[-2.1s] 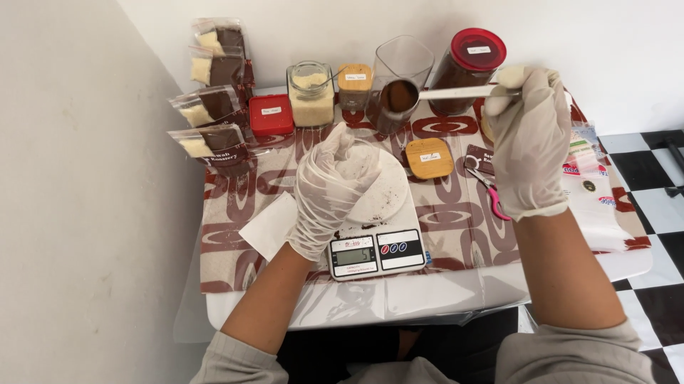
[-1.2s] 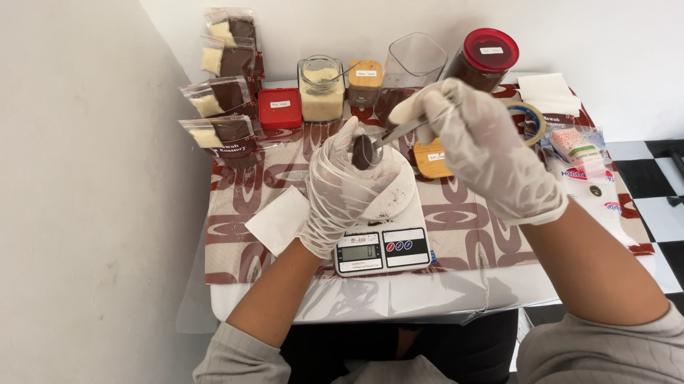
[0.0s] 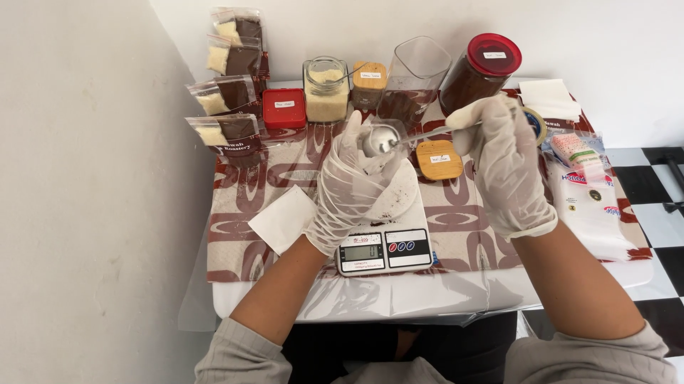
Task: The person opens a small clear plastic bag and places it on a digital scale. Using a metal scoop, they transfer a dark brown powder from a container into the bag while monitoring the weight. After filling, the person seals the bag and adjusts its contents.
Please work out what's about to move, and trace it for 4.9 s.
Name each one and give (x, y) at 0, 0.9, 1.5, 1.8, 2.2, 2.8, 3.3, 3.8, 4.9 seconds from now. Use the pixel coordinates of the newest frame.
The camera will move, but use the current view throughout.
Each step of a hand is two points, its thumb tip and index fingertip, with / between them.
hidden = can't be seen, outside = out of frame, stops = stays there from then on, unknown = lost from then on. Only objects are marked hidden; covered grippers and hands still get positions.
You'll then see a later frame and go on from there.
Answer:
metal scoop: (419, 135) (436, 125) (439, 125) (447, 115) (463, 43) (410, 86) (405, 81) (453, 57) (464, 86)
small clear plastic bag: (381, 153) (386, 148) (386, 146) (387, 144) (363, 132) (363, 132) (365, 130) (368, 131) (374, 136)
left hand: (401, 151)/(359, 113) (396, 159)/(365, 115) (396, 161)/(364, 121) (400, 162)/(371, 126) (378, 148)/(336, 113) (382, 150)/(337, 116) (381, 150)/(338, 115) (385, 153)/(340, 115) (388, 158)/(351, 117)
right hand: (488, 104)/(452, 124) (514, 79)/(471, 100) (516, 80)/(464, 102) (566, 39)/(499, 77) (533, 9)/(491, 25) (430, 64)/(428, 61) (427, 48)/(416, 69) (515, 42)/(478, 44) (565, 38)/(510, 57)

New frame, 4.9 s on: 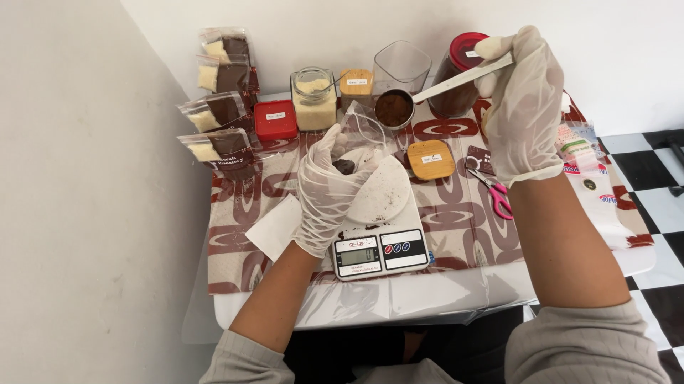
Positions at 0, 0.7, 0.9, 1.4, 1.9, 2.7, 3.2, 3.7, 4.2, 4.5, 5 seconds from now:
metal scoop: (438, 89) (382, 127) (376, 132) (379, 126) (398, 111) (382, 137) (400, 137) (430, 91) (422, 69) (401, 81) (401, 95)
small clear plastic bag: (359, 142) (356, 140) (352, 137) (353, 136) (359, 135) (350, 150) (355, 154) (359, 146) (357, 155) (349, 160) (346, 153)
left hand: (374, 163)/(336, 125) (376, 159)/(328, 122) (374, 155)/(321, 120) (376, 151)/(306, 121) (365, 154)/(317, 120) (375, 150)/(313, 121) (375, 150)/(324, 123) (380, 156)/(314, 120) (377, 187)/(324, 124) (345, 176)/(325, 119) (347, 161)/(341, 123)
right hand: (528, 36)/(479, 58) (430, 89)/(401, 100) (427, 106)/(409, 132) (446, 99)/(430, 119) (470, 69)/(441, 92) (446, 105)/(412, 112) (479, 98)/(446, 105) (522, 33)/(471, 60) (439, 41)/(427, 54) (407, 43)/(408, 65) (393, 72)/(409, 71)

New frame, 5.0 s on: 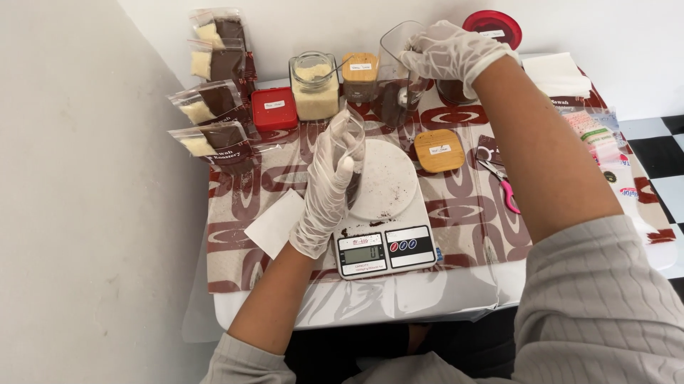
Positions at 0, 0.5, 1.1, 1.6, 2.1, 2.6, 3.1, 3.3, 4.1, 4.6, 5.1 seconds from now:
metal scoop: (408, 81) (405, 73) (444, 43) (444, 39) (464, 41) (428, 108) (382, 141) (381, 129) (414, 123) (419, 120) (472, 47)
small clear plastic bag: (349, 147) (353, 157) (363, 159) (358, 160) (364, 156) (362, 158) (361, 145) (364, 133) (367, 176) (372, 184) (356, 144)
left hand: (351, 157)/(344, 113) (352, 161)/(349, 125) (379, 169)/(353, 126) (373, 170)/(344, 122) (386, 167)/(345, 123) (390, 160)/(341, 120) (395, 160)/(332, 118) (380, 147)/(307, 116) (371, 176)/(378, 153) (383, 185)/(399, 170) (391, 180)/(329, 106)
right hand: (400, 56)/(418, 54) (411, 15)/(422, 49) outside/(484, 12) outside/(474, 22) outside/(507, 19) (531, 22)/(462, 81) (435, 95)/(400, 119) (457, 85)/(429, 125) (487, 57)/(456, 95) (481, 52)/(464, 81) outside/(542, 8)

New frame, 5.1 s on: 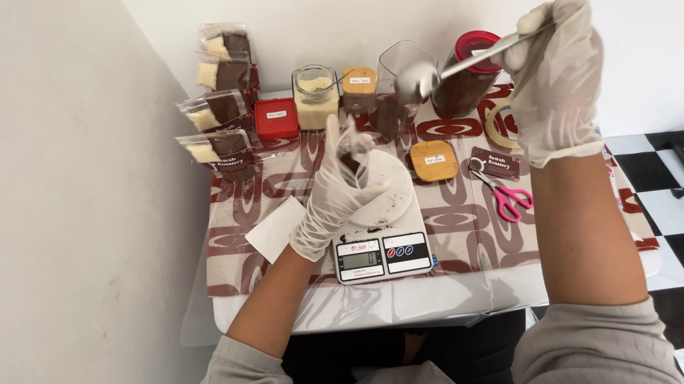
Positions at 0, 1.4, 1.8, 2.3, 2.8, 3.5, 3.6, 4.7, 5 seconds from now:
metal scoop: (462, 65) (391, 94) (392, 101) (390, 96) (427, 52) (431, 109) (430, 115) (392, 148) (398, 143)
small clear plastic bag: (354, 153) (350, 167) (348, 164) (349, 163) (358, 160) (365, 161) (369, 161) (359, 162) (360, 161)
left hand: (387, 187)/(329, 116) (378, 189)/(354, 152) (379, 187)/(356, 149) (382, 185)/(354, 140) (384, 181)/(355, 141) (390, 172)/(350, 128) (392, 172)/(351, 130) (380, 162)/(339, 124) (380, 162)/(338, 126)
right hand: outside/(523, 32) (395, 68)/(393, 71) (386, 64)/(403, 85) (412, 53)/(418, 66) (486, 14)/(457, 23) (510, 50)/(473, 87) (506, 50)/(467, 89) (458, 106)/(438, 141) (474, 93)/(439, 131)

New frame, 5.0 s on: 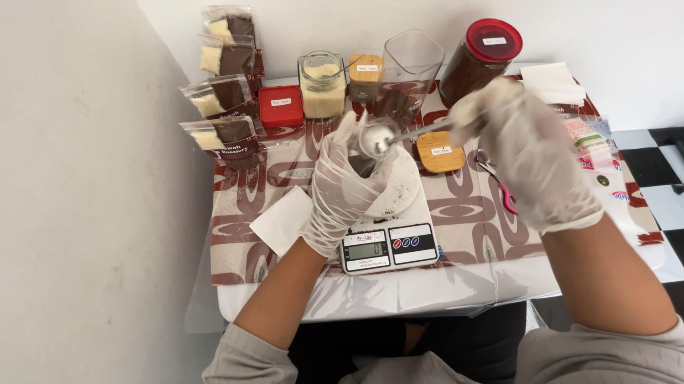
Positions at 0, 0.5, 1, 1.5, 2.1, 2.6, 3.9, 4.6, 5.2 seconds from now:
metal scoop: (411, 133) (455, 71) (424, 52) (409, 76) (416, 100) (426, 98) (405, 79) (407, 90) (407, 89)
small clear plastic bag: (369, 151) (355, 158) (355, 161) (355, 163) (357, 162) (364, 165) (369, 161) (372, 158) (364, 157)
tall clear powder container: (408, 77) (408, 77) (408, 77) (408, 77) (425, 83) (433, 86) (427, 81) stops
left hand: (389, 154)/(348, 115) (369, 158)/(345, 104) (356, 169)/(360, 119) (355, 168)/(358, 122) (362, 169)/(364, 121) (374, 177)/(372, 122) (383, 182)/(378, 126) (392, 180)/(360, 115) (395, 191)/(324, 108)
right hand: (494, 82)/(455, 121) (556, 27)/(513, 57) (461, 24)/(441, 37) (417, 40)/(427, 53) (426, 122)/(433, 95) (443, 112)/(444, 130) (420, 60)/(427, 66) (410, 55)/(404, 45) (410, 56)/(412, 66)

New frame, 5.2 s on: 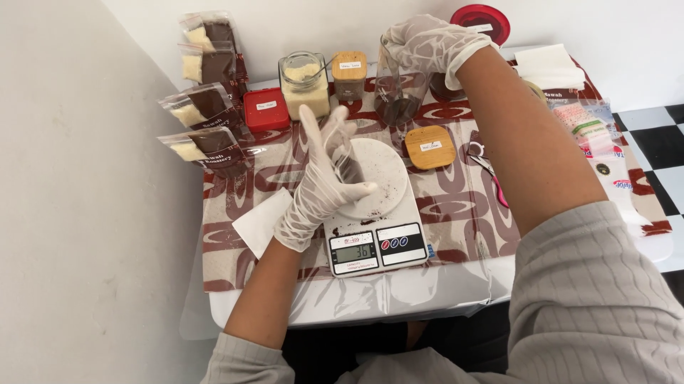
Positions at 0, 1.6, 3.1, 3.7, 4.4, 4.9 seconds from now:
small clear plastic bag: (344, 158) (413, 96) (385, 90) (351, 118) (386, 144) (371, 154)
left hand: (377, 191)/(301, 111) (430, 130)/(385, 53) (361, 146)/(383, 123) (387, 144)/(378, 106) (394, 190)/(369, 145) (327, 160)/(324, 113)
right hand: (394, 49)/(398, 58) (434, 156)/(429, 118) (411, 158)/(399, 140) (409, 174)/(400, 144) (392, 154)/(398, 103) (365, 170)/(369, 113)

